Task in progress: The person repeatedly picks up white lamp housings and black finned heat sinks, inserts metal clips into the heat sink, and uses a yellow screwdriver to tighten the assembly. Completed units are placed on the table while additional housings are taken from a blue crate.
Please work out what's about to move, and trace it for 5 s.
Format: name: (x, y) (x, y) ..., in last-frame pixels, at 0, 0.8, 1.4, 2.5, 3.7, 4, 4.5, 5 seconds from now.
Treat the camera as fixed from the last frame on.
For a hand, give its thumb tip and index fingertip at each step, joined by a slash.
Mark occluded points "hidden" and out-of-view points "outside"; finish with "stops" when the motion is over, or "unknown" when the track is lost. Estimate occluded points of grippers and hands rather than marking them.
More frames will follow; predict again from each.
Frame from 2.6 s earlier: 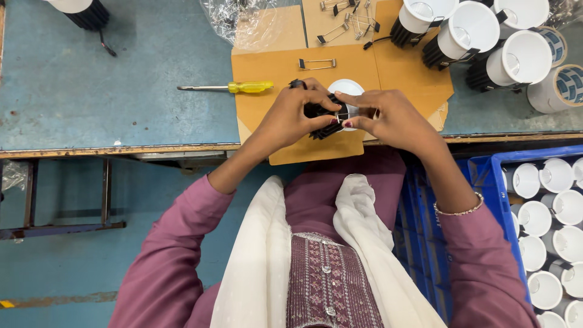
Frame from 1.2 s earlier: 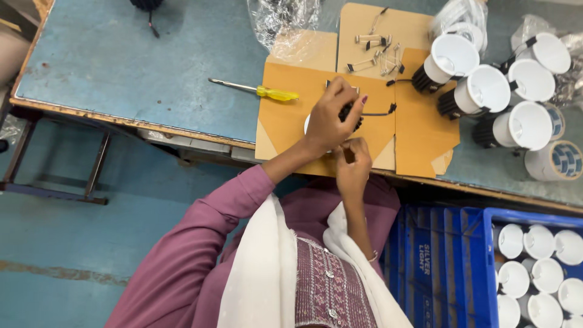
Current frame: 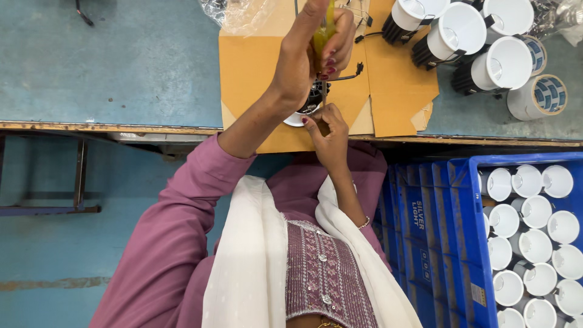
white lamp with black heat sink: (305, 102) (300, 104) (295, 107) (311, 109) (383, 89) (480, 138) (536, 175) outside
yellow-handled screwdriver: (323, 46) (348, 56) (352, 77) (351, 64) (285, 83) (278, 96) (277, 111) (280, 114)
left hand: outside/(320, 55) (366, 55)/(324, 83) (388, 80)/(334, 97) (378, 27)/(340, 69) (318, 88)/(296, 82) (323, 113)/(311, 98) (312, 123)/(304, 118) (308, 125)/(303, 120)
right hand: (304, 118)/(313, 122) (300, 118)/(308, 121) (301, 124)/(308, 123) (327, 119)/(317, 130) (403, 101)/(381, 89) (496, 160)/(476, 130) (543, 195)/(519, 159) outside

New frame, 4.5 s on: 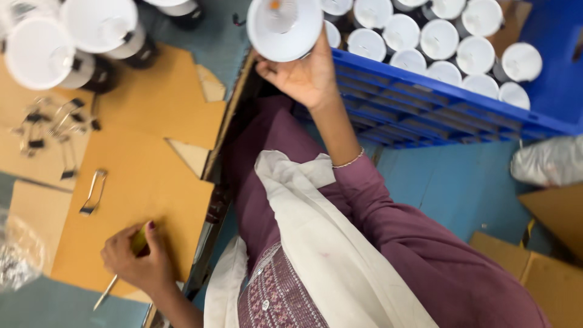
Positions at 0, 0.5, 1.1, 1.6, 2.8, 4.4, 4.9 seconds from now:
white lamp with black heat sink: (284, 25) outside (524, 30) (515, 26) stops
yellow-handled screwdriver: (128, 257) (137, 246) hidden hidden (111, 262) hidden hidden
white lamp with black heat sink: (179, 9) (179, 9) (179, 9) (179, 9) outside outside outside
left hand: (152, 226)/(144, 233) (155, 227)/(149, 229) (162, 213)/(155, 216) (158, 204)/(152, 207) (133, 228)/(127, 240) unknown
right hand: (318, 15)/(267, 19) outside (535, 25)/(505, 28) (531, 27)/(523, 45) outside outside outside/(574, 9)

